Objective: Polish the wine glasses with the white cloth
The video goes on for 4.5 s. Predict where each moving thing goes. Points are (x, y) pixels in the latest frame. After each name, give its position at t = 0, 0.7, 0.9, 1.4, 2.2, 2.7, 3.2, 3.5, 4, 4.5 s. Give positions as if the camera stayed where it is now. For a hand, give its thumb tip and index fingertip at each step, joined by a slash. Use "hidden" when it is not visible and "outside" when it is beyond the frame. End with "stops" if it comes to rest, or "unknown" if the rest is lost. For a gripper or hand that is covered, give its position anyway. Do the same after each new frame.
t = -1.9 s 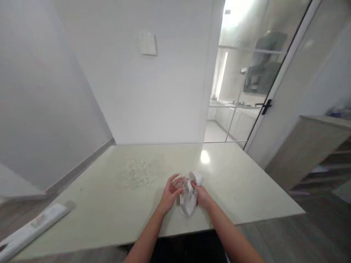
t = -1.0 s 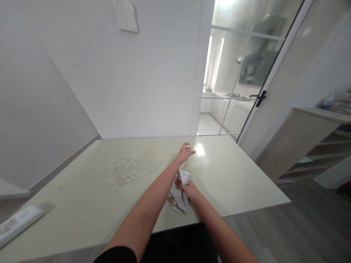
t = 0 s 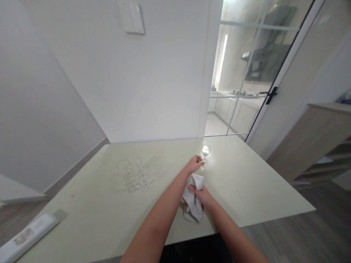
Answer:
clear wine glass: hidden (140, 183) (140, 183) (143, 182) (183, 186) (209, 205) (190, 191) (188, 188) (183, 190) (183, 188)
left hand: (207, 163)/(202, 159) (146, 188)/(139, 190) (149, 186)/(137, 187) (153, 179)/(144, 178) (189, 187)/(186, 184) (219, 217)/(214, 208) (191, 197)/(188, 183) (186, 191)/(185, 184) (170, 182)/(174, 186) (181, 189)/(180, 187)
right hand: (189, 186)/(188, 182) (209, 174)/(191, 176) (207, 174)/(190, 177) (202, 175)/(189, 180) (194, 188)/(189, 185) unknown

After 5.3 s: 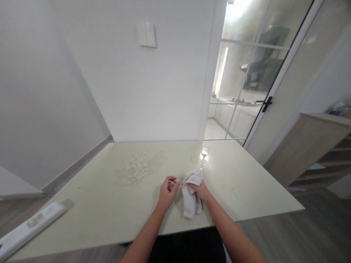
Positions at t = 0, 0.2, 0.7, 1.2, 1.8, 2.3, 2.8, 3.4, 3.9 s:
clear wine glass: (181, 185) (179, 186) (180, 185) (184, 187) (186, 191) (186, 190) (186, 191) (186, 190) (189, 185)
left hand: (179, 183)/(177, 181) (181, 187)/(178, 180) (180, 185)/(177, 187) (173, 181)/(173, 187) (174, 183)/(174, 188) (174, 182)/(174, 188) (174, 182)/(175, 188) (174, 181)/(174, 187) (188, 192)/(186, 189)
right hand: (188, 185)/(190, 179) (191, 180)/(191, 177) (191, 180)/(191, 178) (190, 187)/(189, 185) (187, 192)/(186, 187) (188, 193)/(185, 188) (188, 193)/(185, 189) (189, 192)/(186, 189) (191, 184)/(188, 184)

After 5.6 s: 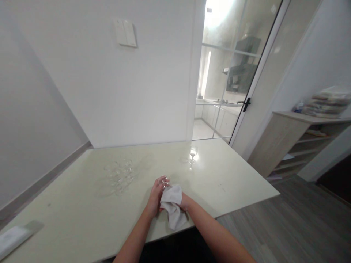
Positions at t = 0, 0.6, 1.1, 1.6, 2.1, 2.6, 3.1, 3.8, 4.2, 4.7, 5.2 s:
white cloth: (173, 205) (174, 206) (174, 206) (169, 200) (172, 201) (168, 209) (169, 218) (169, 219) (169, 220) (172, 207) (175, 198)
clear wine glass: (165, 183) (164, 184) (164, 184) (161, 183) (166, 184) (186, 161) (196, 162) (195, 161) (195, 161) (193, 164) (193, 164)
left hand: (164, 185)/(165, 178) (164, 184)/(165, 178) (168, 185)/(166, 178) (160, 183)/(156, 172) (171, 188)/(161, 174) (188, 165)/(181, 157) (197, 173)/(192, 166) (197, 180)/(195, 169) (196, 180)/(195, 169) (186, 182)/(182, 173) (144, 186)/(128, 184)
right hand: (165, 196)/(164, 198) (164, 197)/(163, 199) (165, 198)/(163, 198) (175, 179)/(166, 183) (172, 180)/(167, 182) (166, 190)/(164, 186) (167, 200)/(161, 193) (166, 198)/(163, 194) (167, 197)/(164, 192) (177, 178)/(170, 179) (188, 171)/(171, 178)

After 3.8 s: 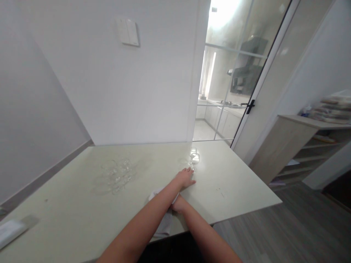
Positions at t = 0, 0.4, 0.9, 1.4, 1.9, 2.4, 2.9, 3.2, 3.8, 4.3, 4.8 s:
white cloth: (164, 222) (164, 223) (168, 210) (171, 200) (170, 201) (170, 201) (169, 200) (168, 192) (168, 194) (167, 195) (166, 186)
clear wine glass: hidden hidden (115, 186) (115, 186) (115, 185) (164, 187) (163, 189) (165, 188) (160, 191) stops
left hand: (195, 183)/(194, 171) (194, 183)/(194, 172) (183, 185)/(180, 175) (139, 187)/(123, 184) (125, 182)/(114, 181) (161, 194)/(160, 184) (163, 194)/(163, 187) (152, 186)/(155, 185) (150, 185)/(154, 185) stops
right hand: (162, 200)/(159, 196) (163, 199)/(161, 193) (175, 180)/(167, 180) (186, 174)/(168, 180) (183, 174)/(165, 181) (182, 174)/(164, 183) (174, 181)/(173, 179) (185, 180)/(172, 179) (163, 196)/(173, 175) (168, 186)/(174, 175) (161, 202)/(168, 179)

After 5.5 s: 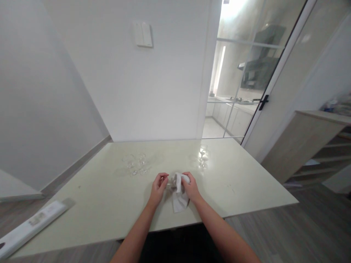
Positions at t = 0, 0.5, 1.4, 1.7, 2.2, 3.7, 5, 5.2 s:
clear wine glass: (173, 182) (173, 181) (175, 183) (172, 183) (174, 180) (174, 186) (184, 184) (187, 182)
left hand: (168, 179)/(169, 177) (168, 180)/(167, 177) (165, 178)/(167, 179) (165, 180)/(168, 180) (163, 176)/(165, 178) (164, 177)/(166, 179) (181, 193)/(180, 190) (174, 183)/(174, 188)

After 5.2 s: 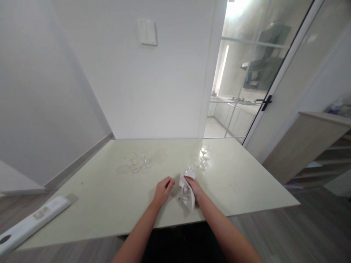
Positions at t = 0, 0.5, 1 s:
white cloth: (188, 190) (182, 194) (179, 193)
clear wine glass: (188, 181) (174, 182) (170, 177)
left hand: (175, 182)/(175, 186) (174, 183)/(175, 176) (169, 180)/(170, 171)
right hand: (184, 178)/(183, 177) (174, 198)/(173, 185) (174, 194)/(173, 187)

